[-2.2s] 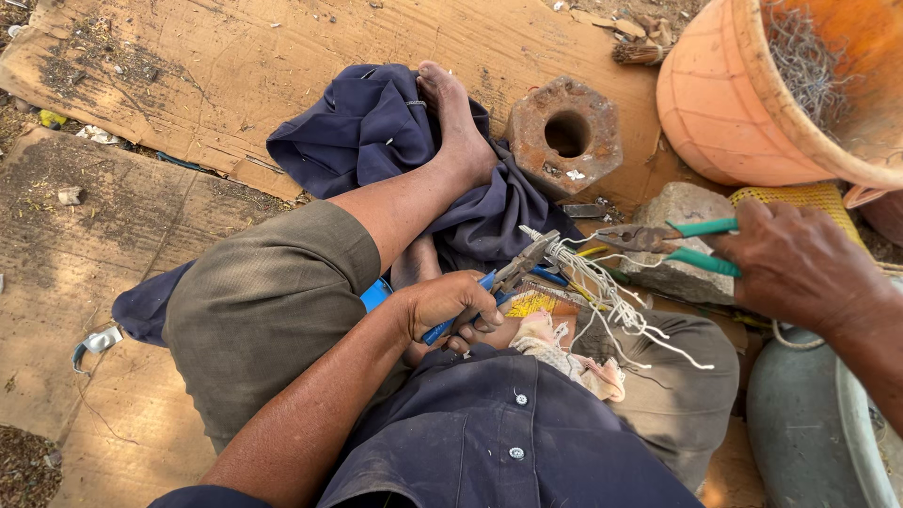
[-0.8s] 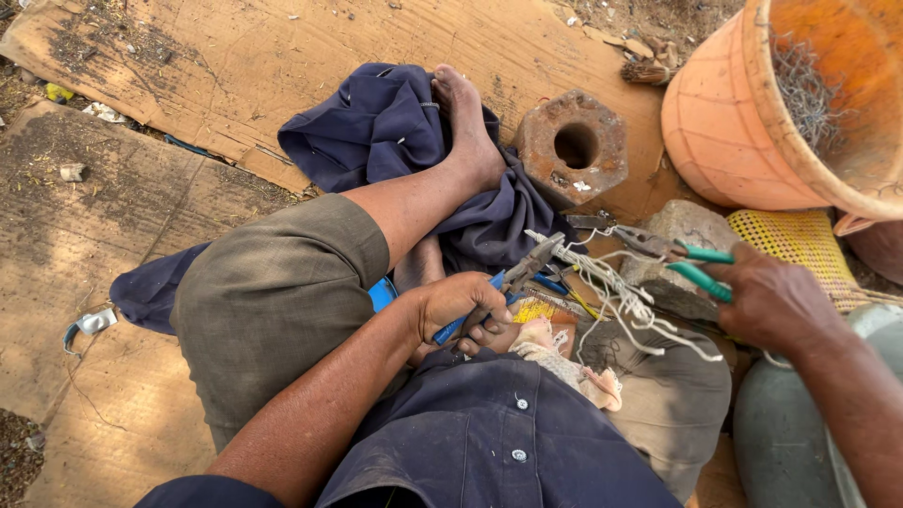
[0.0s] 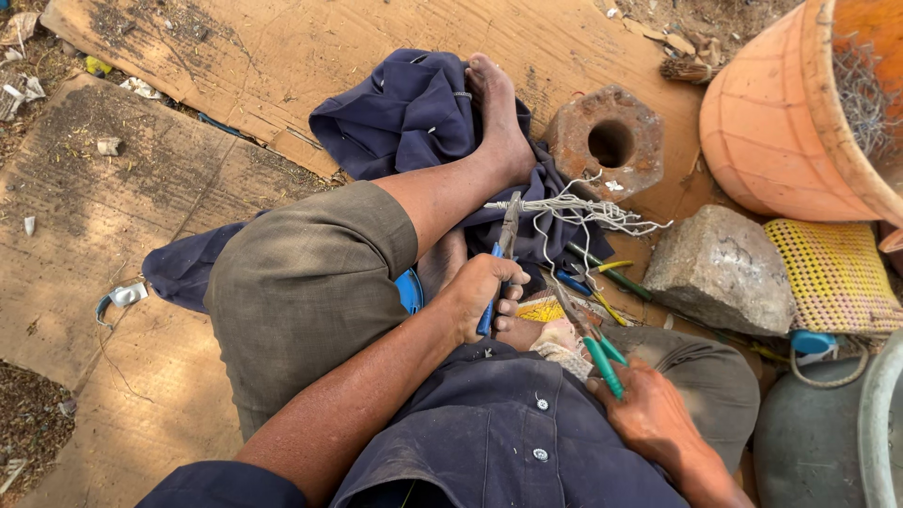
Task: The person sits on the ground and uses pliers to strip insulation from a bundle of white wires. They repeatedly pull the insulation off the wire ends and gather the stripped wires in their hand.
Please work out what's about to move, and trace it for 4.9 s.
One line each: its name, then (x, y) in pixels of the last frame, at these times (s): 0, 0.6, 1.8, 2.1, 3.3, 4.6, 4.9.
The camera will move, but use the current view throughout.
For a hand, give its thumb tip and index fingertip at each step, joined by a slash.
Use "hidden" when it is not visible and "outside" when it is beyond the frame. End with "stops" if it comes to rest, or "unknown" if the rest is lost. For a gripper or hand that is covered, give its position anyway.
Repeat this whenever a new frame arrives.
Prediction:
blue-handled pliers: (499, 254) (515, 272) (534, 294) (533, 294) (526, 291) (537, 296) (528, 294)
green-handled pliers: (591, 339) (735, 290) (655, 318) (658, 319) (654, 326) (682, 339) (687, 333)
bundle of white wires: (576, 212) (620, 257) (616, 291) (619, 286) (609, 275) (621, 294) (617, 287)
left hand: (523, 275)/(516, 277) (522, 304)/(513, 301) (532, 329)/(535, 304) (538, 331)/(533, 326) (538, 323)/(533, 318) (536, 318)/(534, 285) (532, 315)/(531, 283)
right hand: (595, 387)/(603, 375) (746, 340)/(751, 303) (656, 343)/(623, 315) (659, 340)/(623, 311) (647, 336)/(630, 310) (684, 340)/(658, 316) (689, 345)/(665, 322)

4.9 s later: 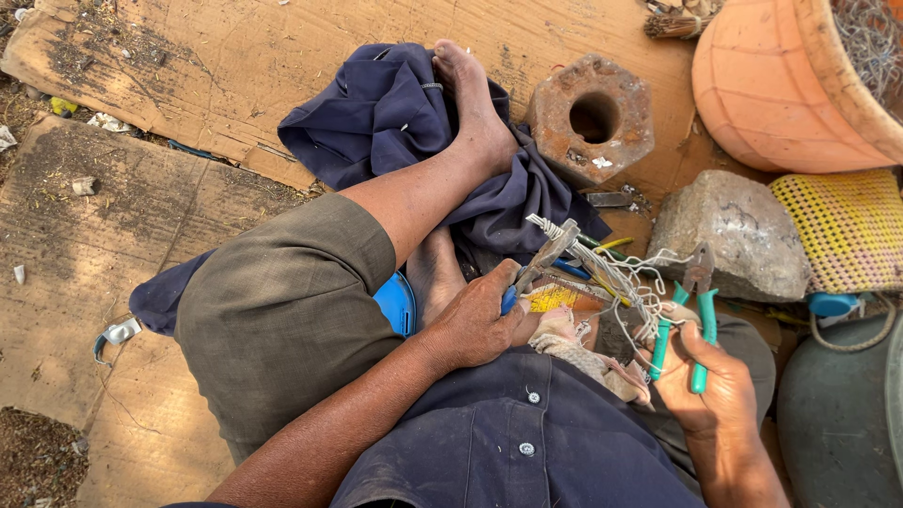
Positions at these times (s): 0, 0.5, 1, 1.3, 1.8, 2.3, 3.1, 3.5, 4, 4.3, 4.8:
blue-handled pliers: (516, 286) (519, 289) (525, 302) (525, 304) (530, 309) (515, 304) (518, 302) (511, 288) (504, 270) (511, 269) (515, 277)
green-handled pliers: (687, 310) (739, 296) (666, 259) (618, 270) (636, 267) (657, 265) (627, 269) (716, 226) (586, 318) (594, 306) (604, 306)
bundle of white wires: (610, 270) (611, 276) (610, 311) (603, 314) (612, 313) (623, 302) (610, 311) (607, 285) (608, 241) (612, 242) (615, 249)
left hand: (522, 308)/(519, 275) (521, 313)/(519, 290) (539, 324)/(522, 313) (536, 323)/(516, 315) (532, 332)/(529, 315) (534, 327)/(511, 331) (537, 325)/(510, 326) (524, 320)/(512, 316) (518, 300)/(509, 281) (518, 303)/(508, 276) (521, 304)/(510, 267)
right hand: (690, 323)/(665, 300) (702, 311)/(701, 283) (650, 312)/(646, 280) (622, 334)/(629, 336) (630, 331)/(628, 312) (652, 327)/(653, 317) (634, 335)/(636, 312) (679, 286)/(685, 255) (584, 386)/(566, 346) (592, 375)/(574, 338) (617, 369)/(588, 340)

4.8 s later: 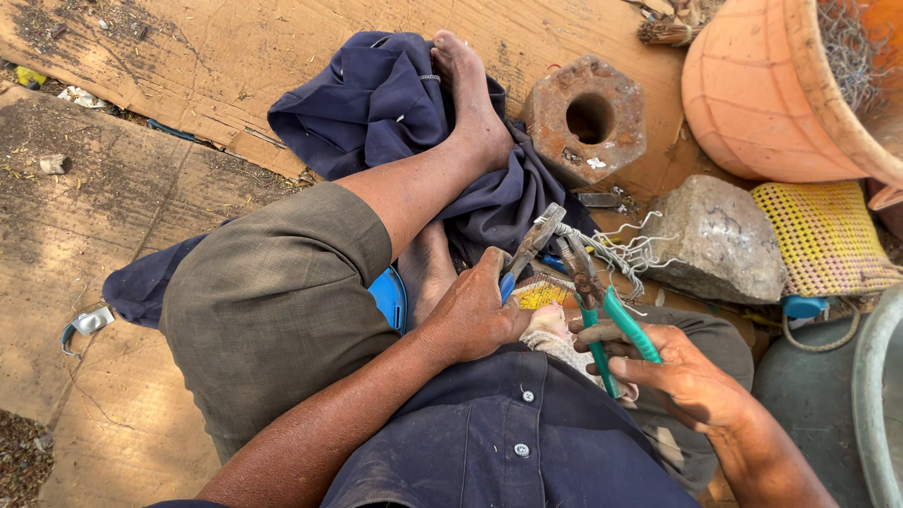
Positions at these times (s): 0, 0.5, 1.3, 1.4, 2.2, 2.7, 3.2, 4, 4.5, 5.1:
blue-handled pliers: (512, 274) (513, 278) (507, 274) (508, 273) (512, 277) (515, 279) (508, 278) (497, 260) (500, 265) (500, 270)
green-handled pliers: (600, 306) (599, 308) (579, 298) (579, 300) (589, 310) (593, 312) (585, 311) (561, 297) stops
bundle of white wires: (614, 251) (610, 257) (609, 254) (609, 255) (614, 260) (614, 255) (607, 254) (583, 239) (588, 249) (593, 225)
left hand: (517, 301)/(507, 263) (527, 314)/(505, 270) (512, 313)/(511, 291) (514, 313)/(513, 289) (525, 317)/(505, 289) (529, 319)/(506, 294) (514, 319)/(514, 298) (505, 297)/(502, 278) (513, 302)/(496, 287) (508, 306)/(508, 288)
right hand: (611, 369)/(581, 339) (608, 355)/(592, 365) (564, 346)/(569, 342) (565, 350)/(557, 334) (587, 360)/(570, 336) (587, 351)/(576, 351) (579, 351)/(585, 364) (554, 347)/(548, 330) (554, 336)/(547, 319) (555, 330)/(558, 340)

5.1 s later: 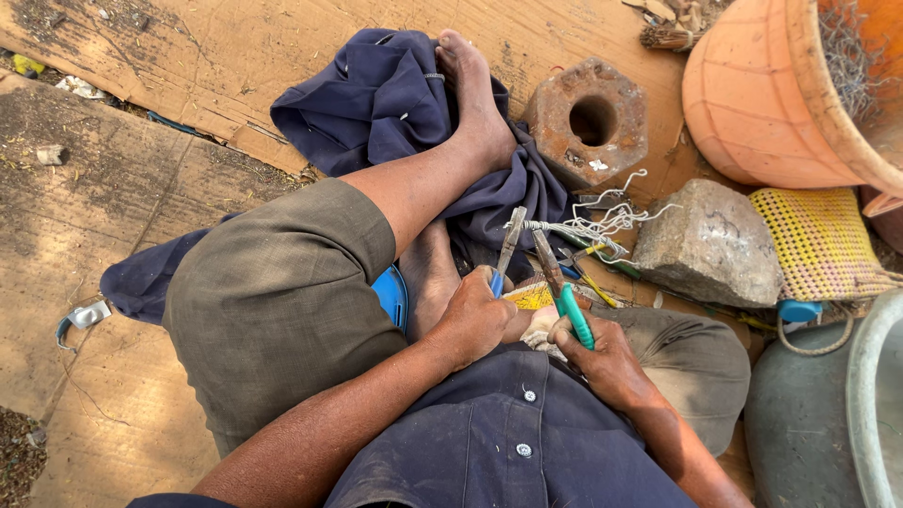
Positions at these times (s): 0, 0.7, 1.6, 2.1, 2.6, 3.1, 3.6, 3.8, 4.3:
blue-handled pliers: (499, 272) (502, 274) (505, 289) (504, 346) (514, 349) (519, 308) (529, 286) stops
green-handled pliers: (564, 296) (569, 295) (602, 309) (724, 363) (748, 333) (748, 262) (729, 317) (693, 322) (674, 313)
bundle of white wires: (593, 229) (599, 234) (642, 232) (691, 369) (699, 389) (695, 335) (637, 263) (632, 259) (627, 264)
left hand: (508, 308)/(507, 290) (512, 310)/(507, 293) (517, 325)/(539, 318) (499, 385)/(531, 397) (509, 394)/(529, 393) (529, 351)/(543, 339) (528, 321)/(519, 288) stops
right hand: (553, 333)/(555, 342) (563, 339)/(559, 321) (606, 356)/(602, 359) (746, 409)/(719, 364) (819, 392)/(793, 349) (868, 279)/(821, 241) (741, 390)/(717, 375) (699, 381)/(684, 380) (683, 372)/(675, 370)

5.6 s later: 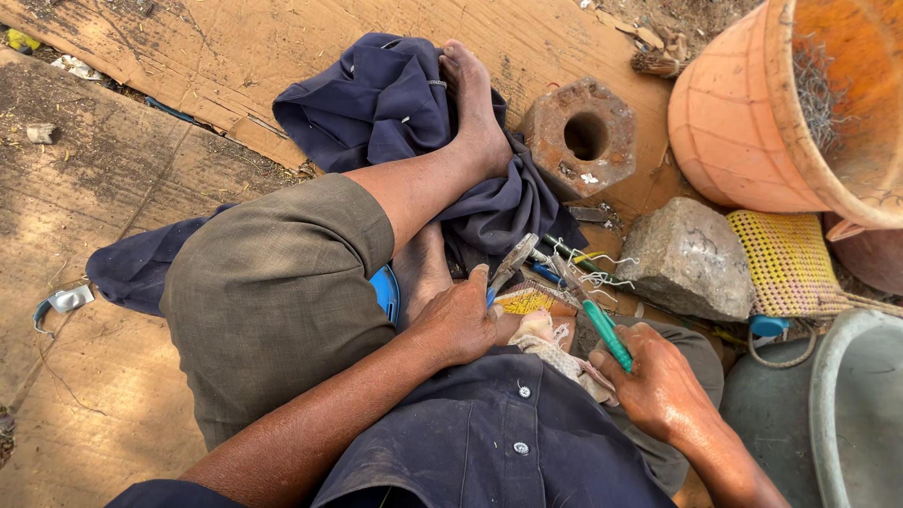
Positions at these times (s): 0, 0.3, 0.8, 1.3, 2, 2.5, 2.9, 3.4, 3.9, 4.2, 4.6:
blue-handled pliers: (494, 286) (491, 291) (495, 290) (496, 288) (490, 273) (496, 290) (509, 318) (488, 251) (500, 277) (506, 290) (509, 299)
green-handled pliers: (591, 309) (590, 298) (586, 291) (584, 293) (553, 292) (693, 306) (726, 303) (591, 260) (628, 293) (723, 262) (731, 235)
bundle of white wires: (571, 268) (574, 267) (572, 267) (562, 271) (576, 222) (653, 257) (673, 364) (565, 211) (621, 210) (667, 275) (667, 301)
left hand: (508, 321)/(473, 272) (503, 313)/(475, 265) (511, 325)/(470, 270) (520, 325)/(479, 298) (520, 291)/(511, 301) (504, 328)/(520, 330) (500, 358)/(511, 360) (503, 277)/(499, 290) (525, 303)/(526, 300) (513, 335)/(525, 334) (510, 342)/(513, 339)
right hand: (595, 356)/(614, 362) (597, 346)/(614, 344) (593, 340)/(616, 344) (591, 340)/(619, 350) (548, 340)/(556, 338) (692, 348)/(690, 344) (786, 354)/(786, 331) (614, 310)/(630, 285) (630, 335)/(637, 343) (751, 309)/(769, 288) (776, 278)/(782, 250)

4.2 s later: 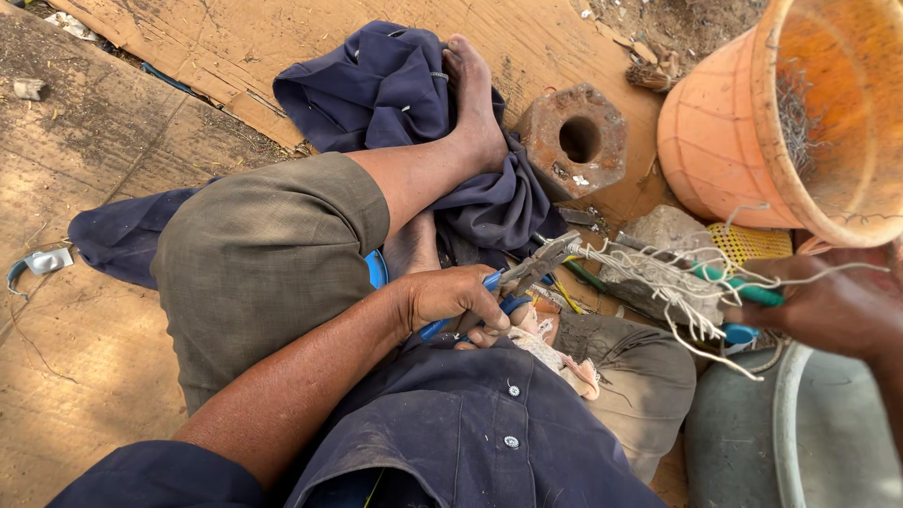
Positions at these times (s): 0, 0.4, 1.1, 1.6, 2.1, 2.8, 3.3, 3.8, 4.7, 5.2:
blue-handled pliers: (497, 285) (499, 294) (488, 267) (490, 288) (492, 285) (490, 283) (476, 272) (479, 283) (482, 291) (478, 294)
green-handled pliers: (705, 271) (714, 245) (585, 322) (691, 246) (682, 252) (698, 285) (638, 352) (541, 309) (550, 312) (549, 312)
bundle of white wires: (652, 279) (651, 302) (574, 205) (635, 284) (600, 278) (601, 271) (578, 243) (582, 249) (579, 261) (590, 257)
left hand: (502, 328)/(513, 329) (498, 336)/(501, 334) (517, 284)/(506, 293) (495, 330)/(499, 324) (487, 318)/(486, 316) (501, 317)/(489, 299) (484, 304)/(482, 299) (494, 314)/(490, 309) (495, 326)/(480, 321) (488, 325)/(495, 325)
right hand: (730, 317)/(748, 298) (754, 287)/(761, 260) (590, 368)/(611, 370) (703, 284)/(718, 286) (713, 318)/(726, 281) (699, 326)/(709, 332) (625, 394)/(618, 376) (536, 350)/(527, 327) (547, 348)/(539, 347) (539, 346)/(546, 337)

